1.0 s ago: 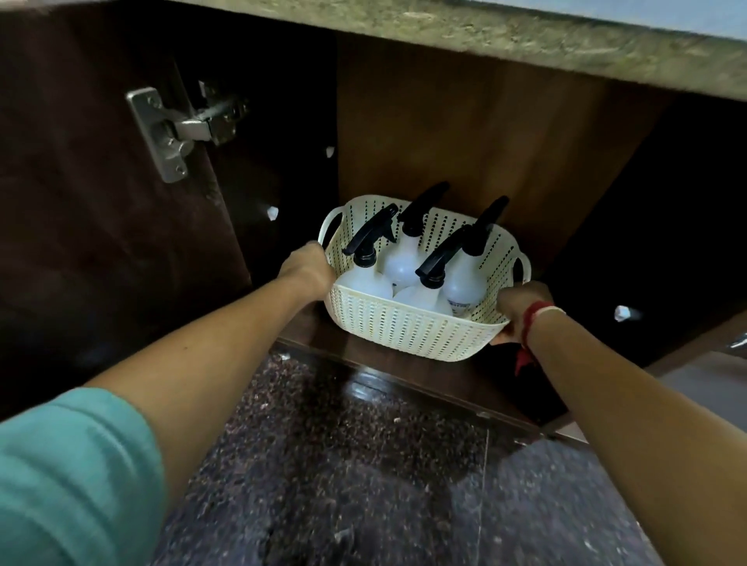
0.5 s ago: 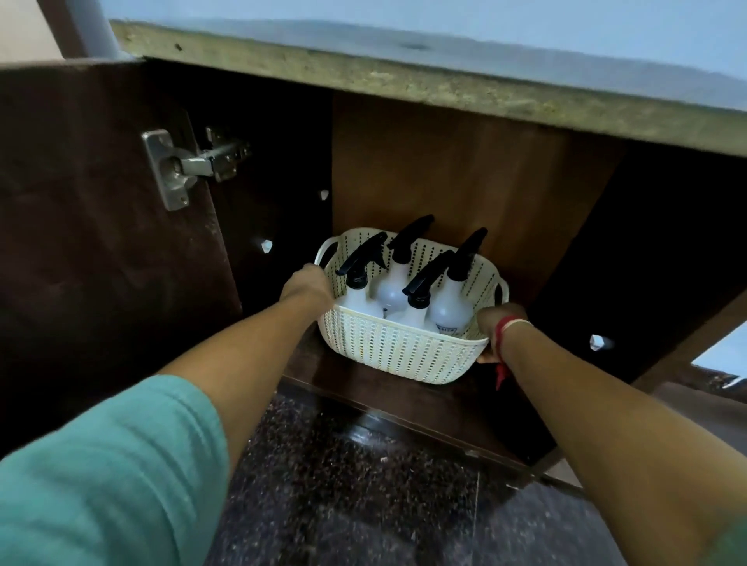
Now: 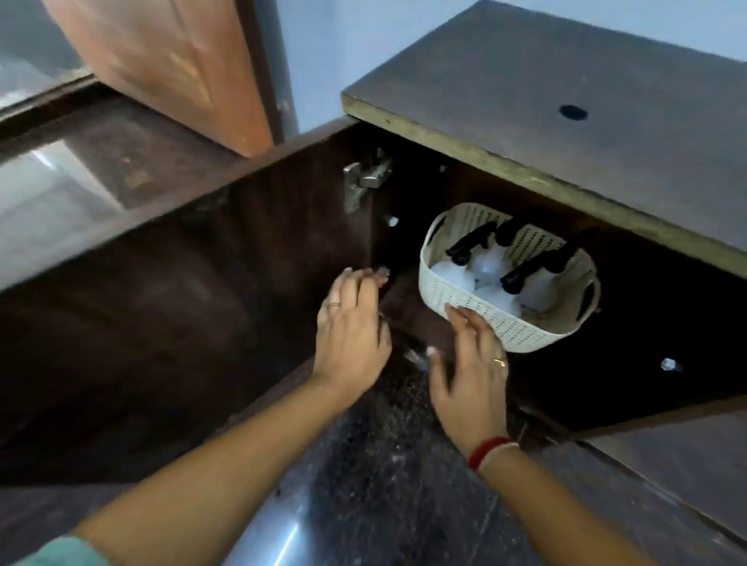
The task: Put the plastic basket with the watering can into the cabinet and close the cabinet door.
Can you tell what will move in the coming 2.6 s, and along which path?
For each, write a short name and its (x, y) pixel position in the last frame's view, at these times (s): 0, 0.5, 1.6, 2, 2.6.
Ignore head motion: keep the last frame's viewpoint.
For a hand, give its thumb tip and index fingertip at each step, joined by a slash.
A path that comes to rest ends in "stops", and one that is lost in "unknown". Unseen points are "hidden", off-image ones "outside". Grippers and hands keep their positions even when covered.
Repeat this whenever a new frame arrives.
dark brown cabinet door: (187, 309) (139, 319) (421, 347) (448, 300) (513, 299)
left hand: (380, 323)/(382, 284) (135, 262)/(88, 152) (501, 356)/(454, 413) (615, 298)/(589, 203) (637, 287)/(617, 165)
right hand: (434, 348)/(449, 308) (151, 232)/(129, 154) (509, 558)/(518, 403) (712, 473)/(679, 358) outside

